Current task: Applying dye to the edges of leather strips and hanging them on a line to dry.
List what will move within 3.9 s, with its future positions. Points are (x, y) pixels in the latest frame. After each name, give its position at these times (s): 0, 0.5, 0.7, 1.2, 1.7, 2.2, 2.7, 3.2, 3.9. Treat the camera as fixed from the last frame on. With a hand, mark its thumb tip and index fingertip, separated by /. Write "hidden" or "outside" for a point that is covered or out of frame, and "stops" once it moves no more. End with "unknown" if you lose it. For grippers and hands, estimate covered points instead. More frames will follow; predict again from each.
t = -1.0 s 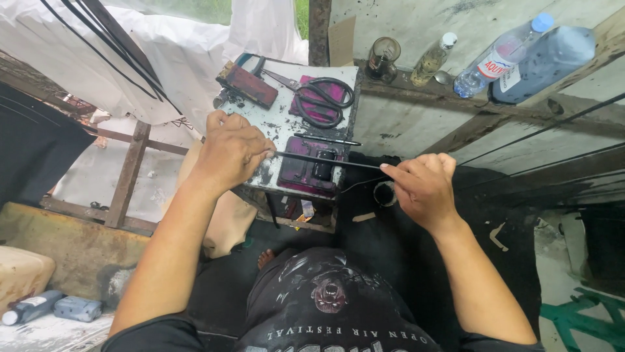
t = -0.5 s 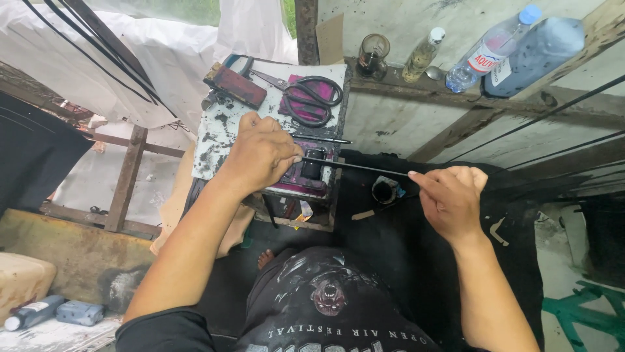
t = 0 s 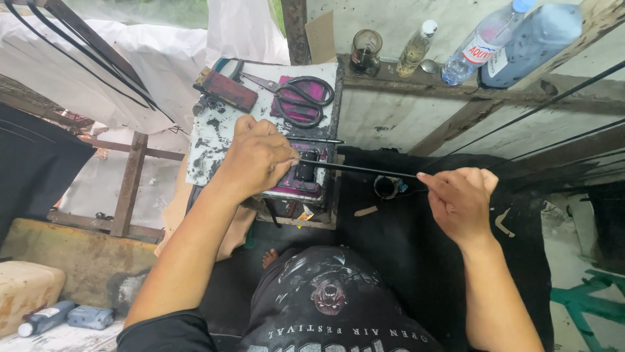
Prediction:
black leather strip: (357, 169) (369, 174) (377, 175) (398, 180) (410, 150) (369, 133) (370, 126) (406, 130) (416, 169)
left hand: (295, 158)/(295, 160) (300, 160)/(302, 164) (311, 161)/(313, 163) (327, 166)/(331, 168) (321, 153)/(321, 158) (301, 150)/(303, 149) (310, 152)/(312, 150) (328, 179)/(333, 175) (335, 159)/(330, 161)
right hand: (434, 182)/(421, 178) (447, 189)/(437, 185) (456, 191)/(442, 186) (475, 201)/(463, 193) (494, 191)/(488, 186) (444, 169)/(435, 168) (441, 164)/(433, 161) (485, 180)/(481, 170) (489, 203)/(480, 197)

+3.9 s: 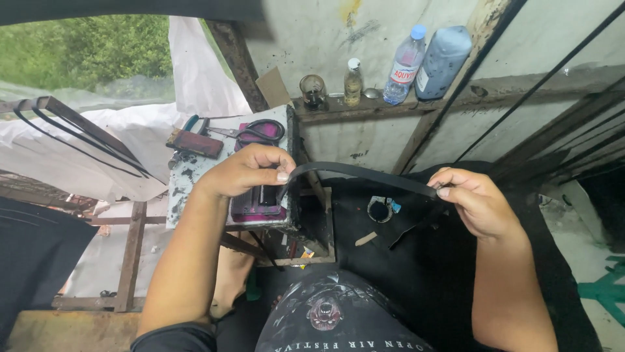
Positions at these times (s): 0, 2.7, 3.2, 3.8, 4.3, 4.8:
black leather strip: (363, 174) outside outside hidden hidden hidden
right hand: (440, 193)/(431, 190) outside unknown

